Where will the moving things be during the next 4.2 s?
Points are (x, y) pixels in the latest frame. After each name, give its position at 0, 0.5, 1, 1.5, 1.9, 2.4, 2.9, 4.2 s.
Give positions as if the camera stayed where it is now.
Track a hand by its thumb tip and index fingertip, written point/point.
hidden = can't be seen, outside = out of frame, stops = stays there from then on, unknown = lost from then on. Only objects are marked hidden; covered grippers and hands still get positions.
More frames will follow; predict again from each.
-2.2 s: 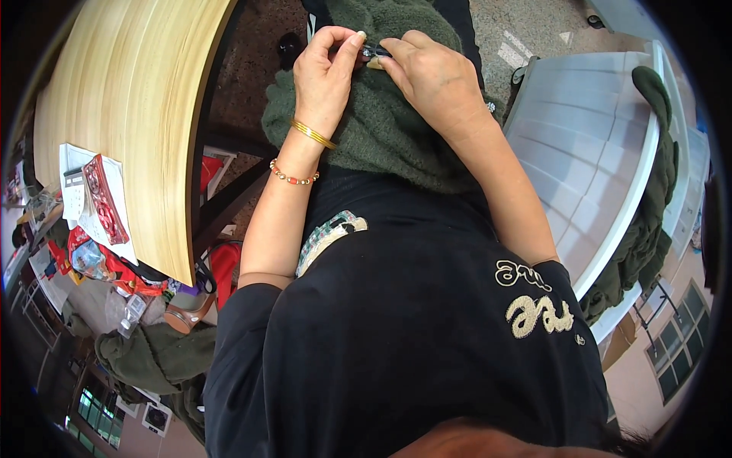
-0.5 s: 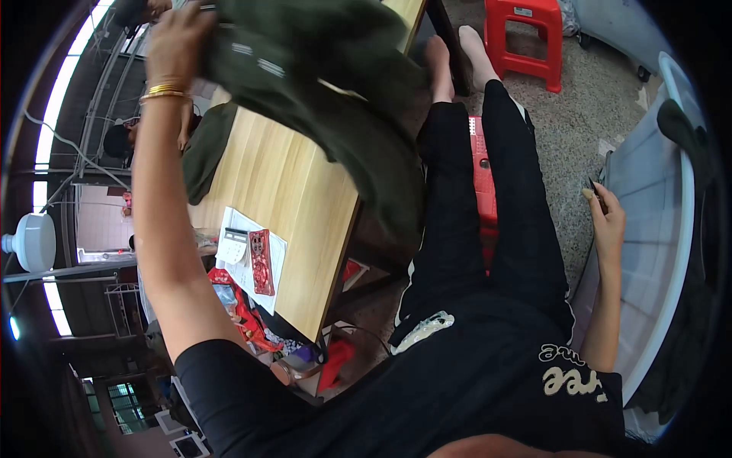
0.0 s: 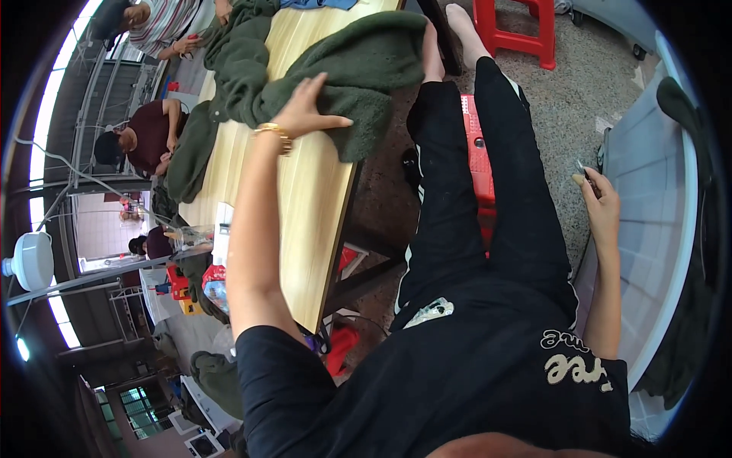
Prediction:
black thread snips: (586, 174) (589, 43) hidden (682, 328) (664, 352) hidden hidden (214, 194)
dark green fuzzy cardigan: (337, 80) (234, 81) (272, 45) (277, 61) stops
dark green fuzzy cardigan: hidden (680, 326) (680, 326) (658, 353) (664, 344) hidden hidden (483, 155)
left hand: (343, 121)/(321, 75) (214, 81)/(210, 85) (294, 41)/(272, 26) unknown
right hand: (582, 180)/(583, 169) (583, 49)/(571, 40) unknown

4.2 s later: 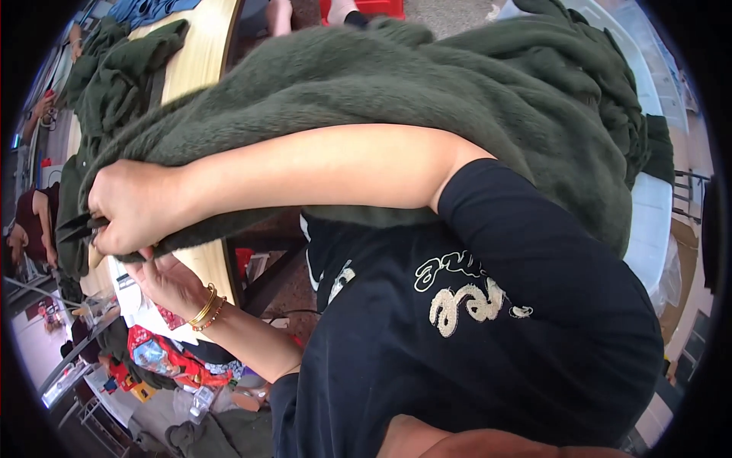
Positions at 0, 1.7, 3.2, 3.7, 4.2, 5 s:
black thread snips: (82, 227) hidden hidden hidden hidden (370, 79)
dark green fuzzy cardigan: (343, 103) (325, 143) (362, 131) (313, 160) (345, 172) (355, 153)
left hand: (139, 250)/(128, 236) (161, 120)/(150, 116) (324, 66)/(287, 18) (415, 115)/(396, 99) (349, 159)/(364, 130) (333, 125)/(339, 115)
right hand: (104, 252)/(122, 247) (529, 30)/(510, 23) unknown

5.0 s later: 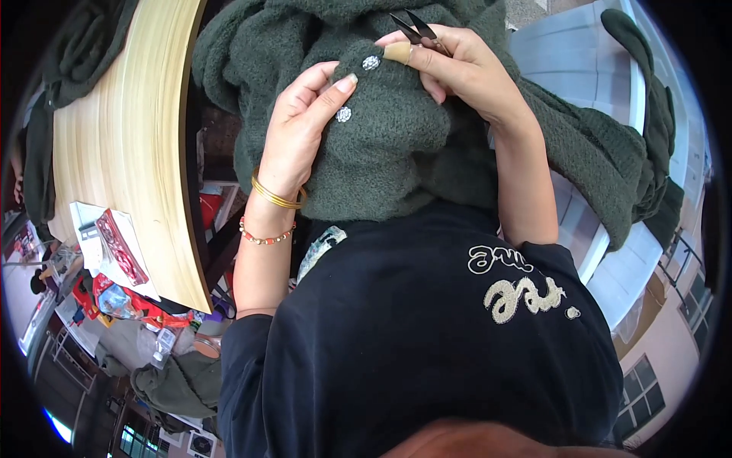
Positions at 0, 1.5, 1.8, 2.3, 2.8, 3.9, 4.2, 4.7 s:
black thread snips: (421, 34) (446, 46) (441, 46) (417, 55) (387, 62) (386, 50) (390, 58) (396, 55)
dark green fuzzy cardigan: (372, 120) (360, 132) (364, 129) (351, 135) (355, 134) (360, 140) stops
left hand: (354, 82)/(364, 68) (370, 83)/(369, 65) (354, 69)/(363, 58) (326, 58)/(342, 53) (334, 54)/(346, 47) (338, 53)/(333, 54) (340, 56)/(335, 56) (343, 57)/(339, 55)
right hand: (400, 52)/(380, 47) (436, 91)/(428, 34) (436, 86)/(428, 34) (401, 75)/(379, 38) (403, 72)/(358, 43) (405, 59)/(370, 42) (408, 63)/(373, 48) (415, 63)/(380, 47)

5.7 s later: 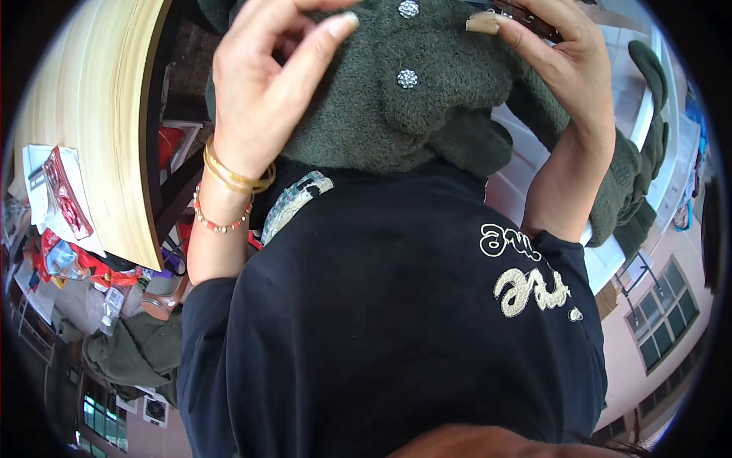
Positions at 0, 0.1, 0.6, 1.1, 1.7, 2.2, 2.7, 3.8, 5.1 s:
black thread snips: (520, 16) (521, 20) (474, 59) (442, 71) (447, 69) (473, 68) (459, 75) (456, 79) (511, 29)
dark green fuzzy cardigan: (377, 92) (379, 90) (379, 103) (373, 107) (370, 103) (384, 101) (391, 108) (389, 109) (393, 84)
left hand: (321, 18)/(323, 0) (346, 44)/(363, 19) (382, 71)/(379, 56) (386, 76)/(377, 67) (303, 55)/(306, 48) (377, 69)/(379, 57) (396, 69)/(395, 60) (398, 61)/(400, 56) (368, 50)/(355, 24)
right hand: (473, 15)/outside (533, 39)/outside (470, 75)/(450, 28) (455, 88)/(422, 44) (459, 87)/(430, 44) (475, 86)/(453, 41) (468, 90)/(444, 47) (462, 98)/(435, 58) (492, 30)/outside

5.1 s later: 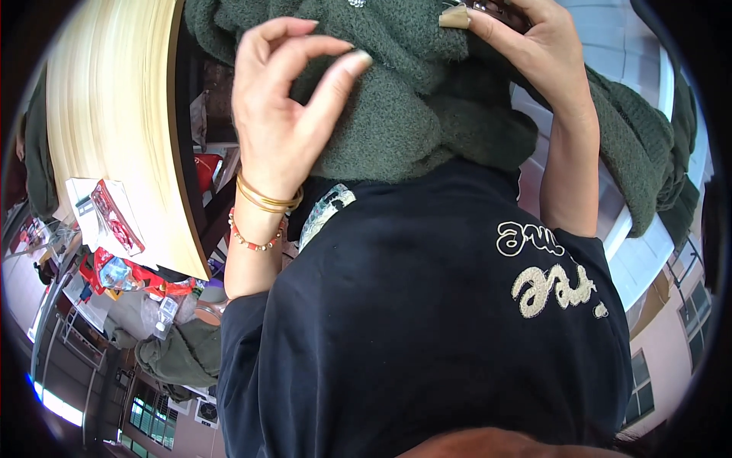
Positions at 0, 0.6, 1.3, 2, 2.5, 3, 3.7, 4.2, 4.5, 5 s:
black thread snips: (492, 9) (501, 12) (465, 2) (460, 39) (446, 44) (444, 47) outside outside outside outside
dark green fuzzy cardigan: (389, 92) (399, 74) (404, 84) (400, 83) (395, 89) (399, 89) (408, 54) (399, 67) (407, 72) (405, 77)
left hand: (353, 65)/(335, 44) outside (389, 48)/(378, 21) (381, 44)/(377, 35) (382, 33)/(381, 25) (393, 32)/(392, 25) unknown
right hand: (473, 15)/outside (529, 73)/(553, 23) (458, 14)/outside (476, 59)/(452, 11) (462, 61)/(438, 20) (462, 65)/(446, 25) (534, 5)/outside outside (499, 1)/outside outside

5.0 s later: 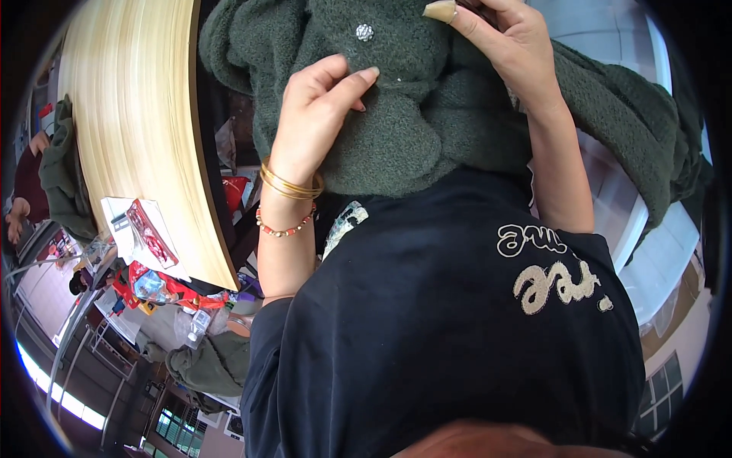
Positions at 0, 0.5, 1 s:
black thread snips: (469, 5) (466, 0) outside
dark green fuzzy cardigan: (395, 97) (377, 71) (362, 98)
left hand: (373, 71)/(350, 101) (351, 86)/(342, 92) (286, 68)/(234, 41)
right hand: (439, 11)/outside (436, 10)/(425, 6) (219, 66)/(217, 65)

